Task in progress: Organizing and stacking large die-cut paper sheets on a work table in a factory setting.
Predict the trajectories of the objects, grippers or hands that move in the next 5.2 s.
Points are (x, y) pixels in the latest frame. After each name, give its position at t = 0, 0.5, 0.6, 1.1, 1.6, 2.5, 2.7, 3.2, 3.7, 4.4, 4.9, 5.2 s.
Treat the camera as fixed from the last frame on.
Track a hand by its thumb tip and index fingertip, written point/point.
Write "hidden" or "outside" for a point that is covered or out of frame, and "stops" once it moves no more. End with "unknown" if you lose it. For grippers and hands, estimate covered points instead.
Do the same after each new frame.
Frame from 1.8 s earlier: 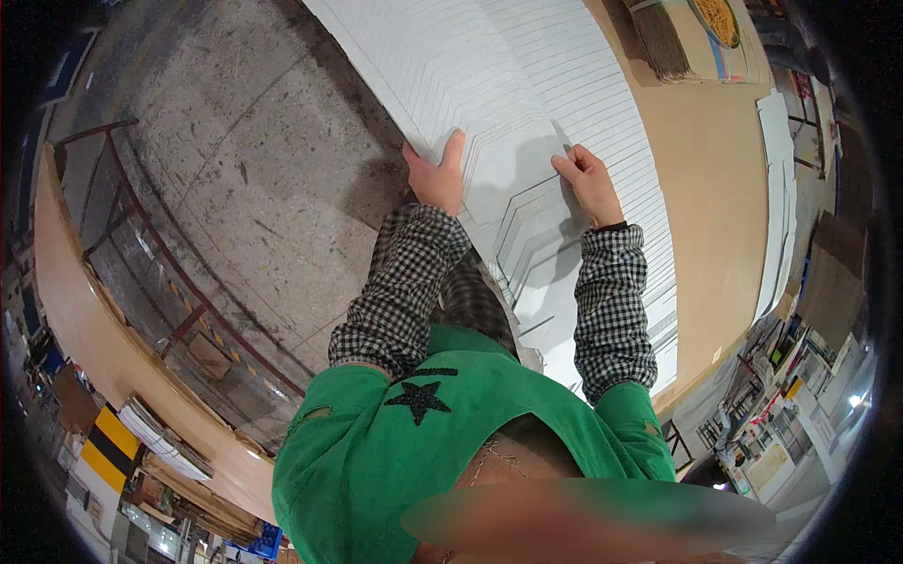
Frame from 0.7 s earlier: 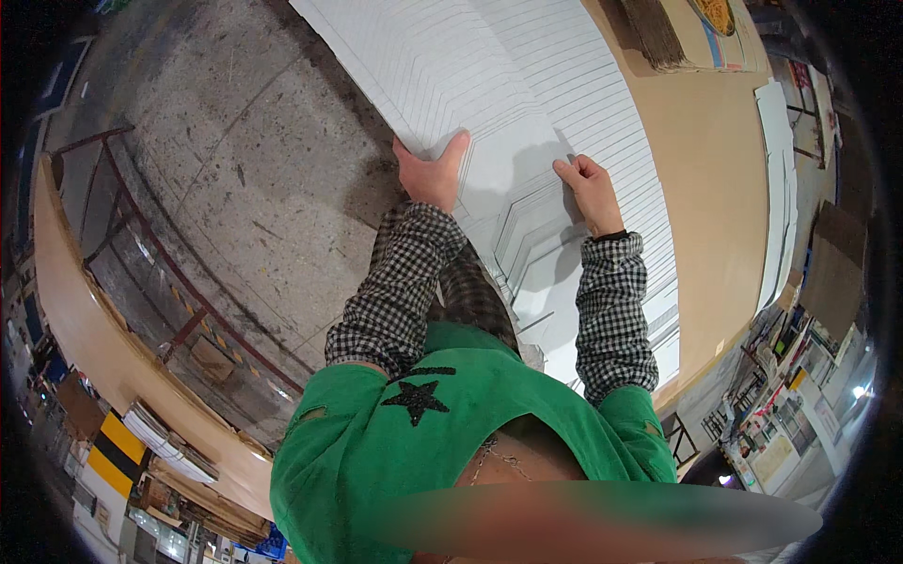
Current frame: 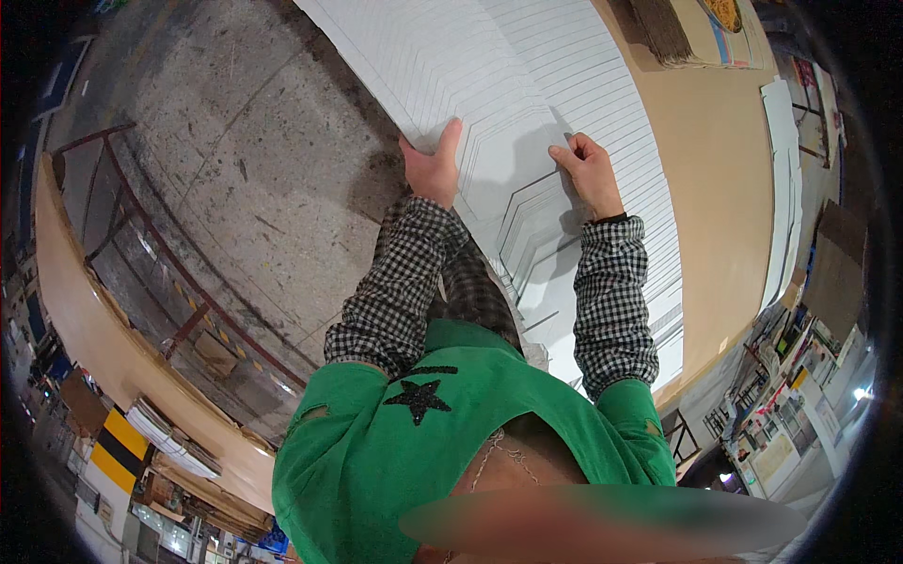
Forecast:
stack of white die-cut paper sheets: (526, 230) (532, 240) (533, 240) (534, 240) (536, 242) (539, 240) (522, 238) (528, 243) (536, 234) (538, 259) (527, 266) (529, 261)
left hand: (458, 123)/(407, 123) (472, 139)/(406, 137) (472, 141)/(404, 142) (476, 143)/(397, 138) (475, 140)/(398, 137) (483, 168)/(417, 151) (479, 170)/(414, 160) (494, 189)/(500, 181) (483, 168)/(481, 157) (489, 210)/(482, 186) (454, 174)/(453, 163) (499, 212)/(473, 179)
right hand: (552, 147)/(569, 159) (560, 166)/(576, 180) (560, 168)/(579, 182) (561, 172)/(578, 186) (565, 174)/(583, 189) (586, 134)/(585, 160) (561, 135)/(562, 162) (593, 147)/(577, 164) (586, 206)/(593, 218) (658, 256)/(668, 252) (650, 287)/(674, 285) (651, 288)/(672, 289)

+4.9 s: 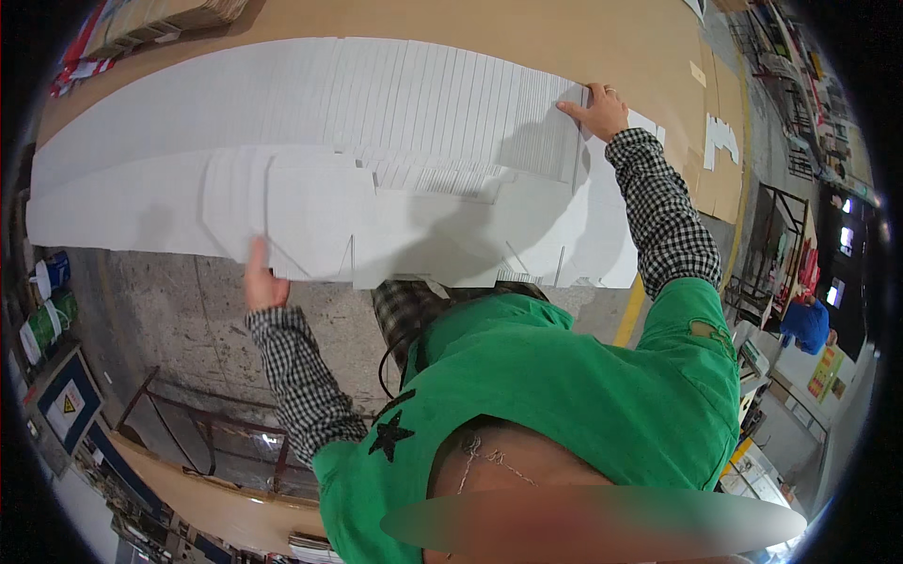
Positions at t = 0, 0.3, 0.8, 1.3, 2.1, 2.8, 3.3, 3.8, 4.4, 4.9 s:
stack of white die-cut paper sheets: (388, 223) (381, 218) (374, 214) (395, 213) (403, 211) (406, 214) (400, 208) (398, 207) (334, 202) (314, 204)
left hand: (248, 237)/(262, 224) (279, 230)/(263, 225) (253, 231)/(256, 219) (264, 222)/(254, 226) (253, 223)/(239, 227) (245, 222)/(226, 225) (233, 227)/(234, 231) (219, 231)/(226, 237) (227, 228)/(237, 220) (236, 226)/(246, 231)
right hand: (560, 106)/(588, 79) (562, 106)/(591, 85) (562, 108)/(591, 85) (562, 107)/(588, 83) (575, 116)/(597, 93) (582, 115)/(602, 93) (584, 117)/(604, 95) (588, 118)/(604, 94) (398, 90)/(397, 80) (274, 155)/(285, 146)

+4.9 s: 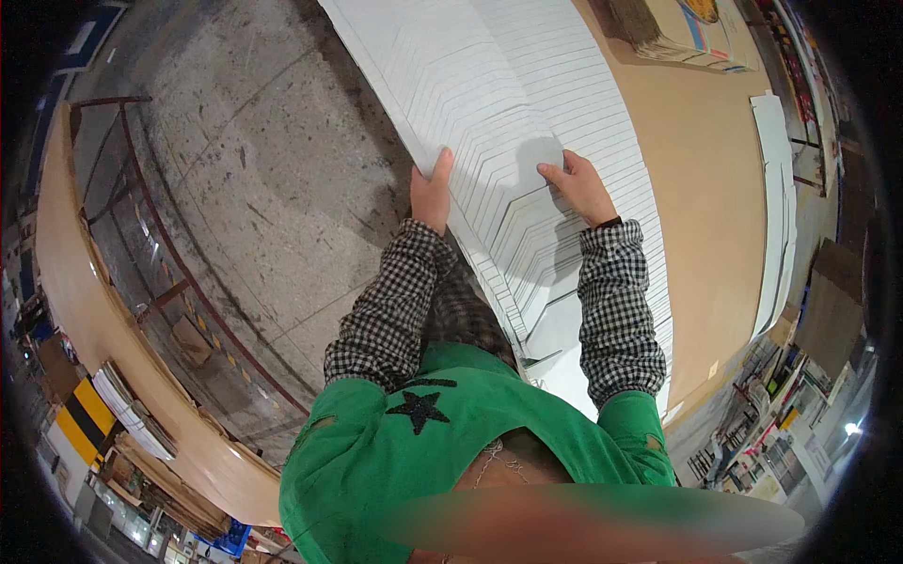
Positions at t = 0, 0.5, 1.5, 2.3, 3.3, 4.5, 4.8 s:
stack of white die-cut paper sheets: (515, 226) (517, 233) (522, 243) (522, 251) (521, 256) (528, 265) (527, 265)
left hand: (450, 153)/(430, 154) (462, 156)/(440, 151) (468, 148)/(430, 146) (473, 148)/(421, 138) (461, 164)/(456, 160) (465, 175)/(446, 168) (469, 175)/(454, 171)
right hand: (541, 166)/(542, 164) (552, 173)/(557, 182) (552, 178)/(553, 184) (554, 189)/(559, 197) (551, 186)/(564, 198) (557, 203)/(569, 212) (555, 201)/(569, 209)

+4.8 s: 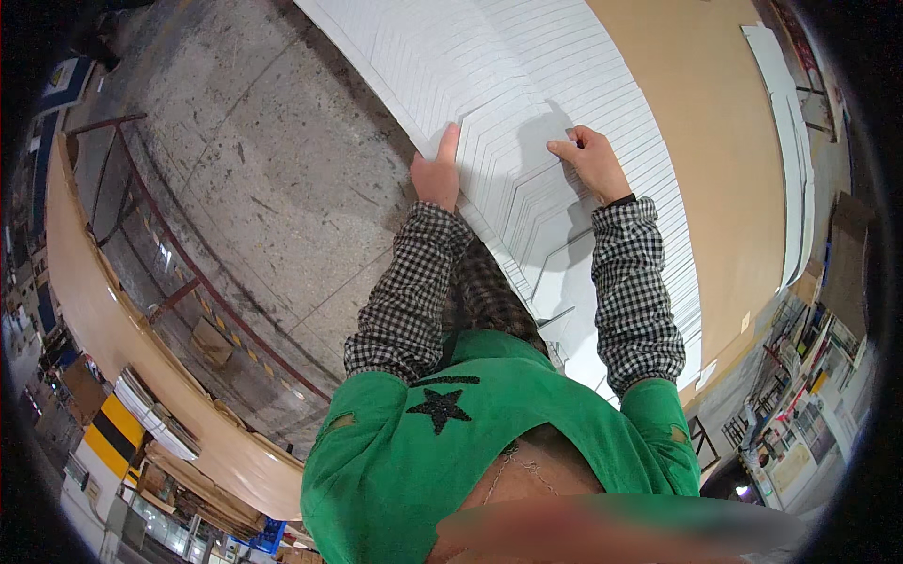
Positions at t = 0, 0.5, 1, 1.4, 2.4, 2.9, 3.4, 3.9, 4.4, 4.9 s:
stack of white die-cut paper sheets: (531, 217) (534, 222) (537, 227) (539, 230) (547, 243) (549, 244) (550, 254) stops
left hand: (454, 128)/(441, 129) (464, 133)/(438, 130) (466, 136)/(434, 133) (465, 134)/(429, 135) (476, 153)/(423, 151) (479, 157)/(418, 154) (486, 163)/(432, 158) stops
right hand: (552, 146)/(569, 153) (556, 150)/(563, 160) (561, 162)/(566, 167) (559, 161)/(564, 165) (567, 172)/(584, 187) (569, 178)/(585, 191) (568, 186)/(587, 201) stops

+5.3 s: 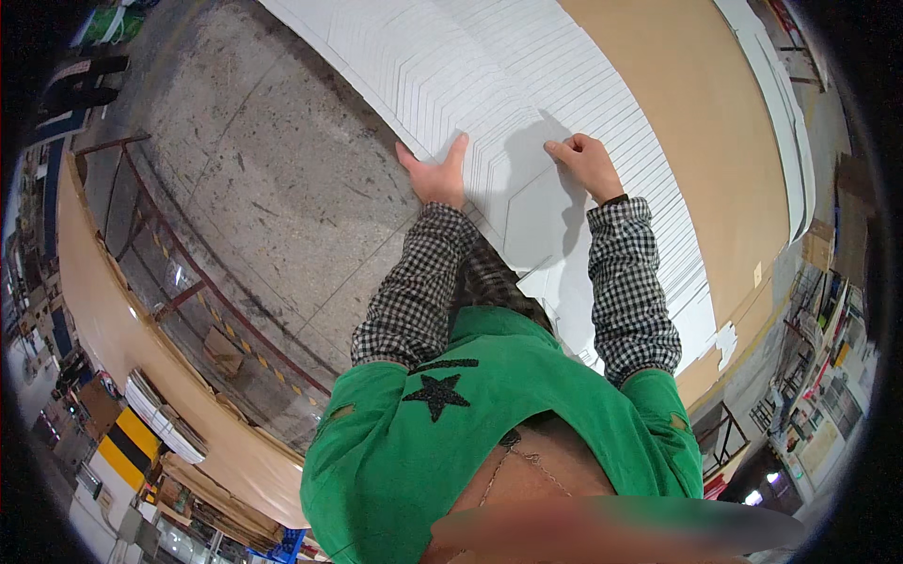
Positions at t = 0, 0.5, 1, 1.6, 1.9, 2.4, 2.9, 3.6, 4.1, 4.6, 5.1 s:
stack of white die-cut paper sheets: (538, 220) (543, 231) (543, 237) (546, 244) (547, 248) (548, 255) stops
left hand: (463, 137)/(399, 144) (468, 143)/(409, 146) (475, 154)/(429, 155) (477, 150)/(434, 145) (477, 150)/(435, 145) (483, 156)/(425, 146) (479, 155)/(419, 152) (488, 170)/(441, 164) (486, 169)/(448, 162) (487, 171)/(449, 166) (489, 176)/(438, 167)
right hand: (550, 144)/(566, 159) (557, 152)/(577, 166) (559, 157)/(579, 170) (563, 161)/(583, 173) (566, 165)/(585, 176) (572, 168)/(587, 182) (573, 172)/(590, 184) (579, 182)/(592, 194) stops

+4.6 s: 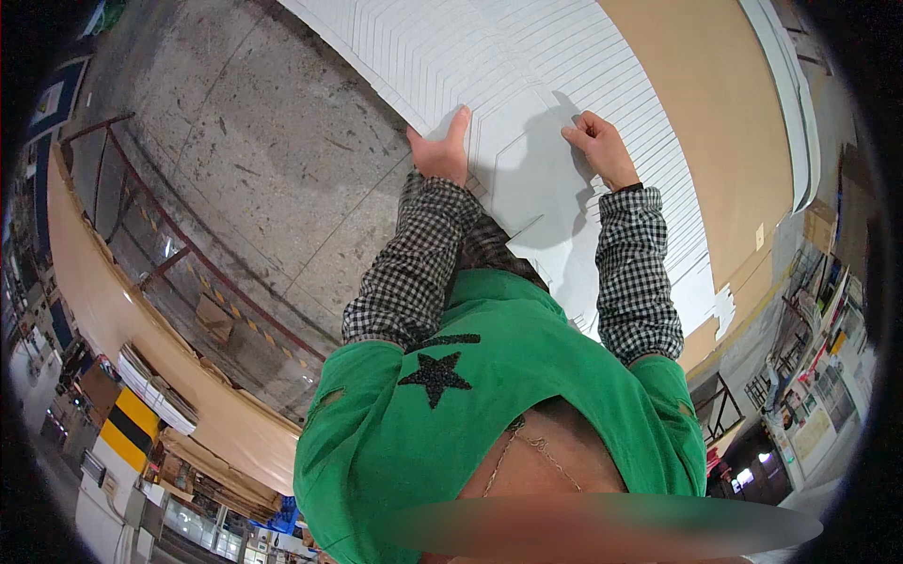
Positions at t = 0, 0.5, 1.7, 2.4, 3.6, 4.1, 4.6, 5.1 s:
stack of white die-cut paper sheets: (536, 203) (537, 202) (542, 205) (547, 211) stops
left hand: (465, 112)/(426, 110) (468, 117)/(416, 112) (471, 122)/(417, 115) (485, 138)/(437, 122) (482, 135)/(430, 122) (482, 131)/(432, 117) (482, 131)/(423, 118) (493, 146)/(468, 129)
right hand: (564, 129)/(585, 139) (568, 129)/(582, 141) (571, 138)/(589, 149) (582, 143)/(596, 153) (572, 140)/(595, 149) (577, 136)/(586, 148) (581, 140)/(588, 154) (580, 149)/(592, 159)

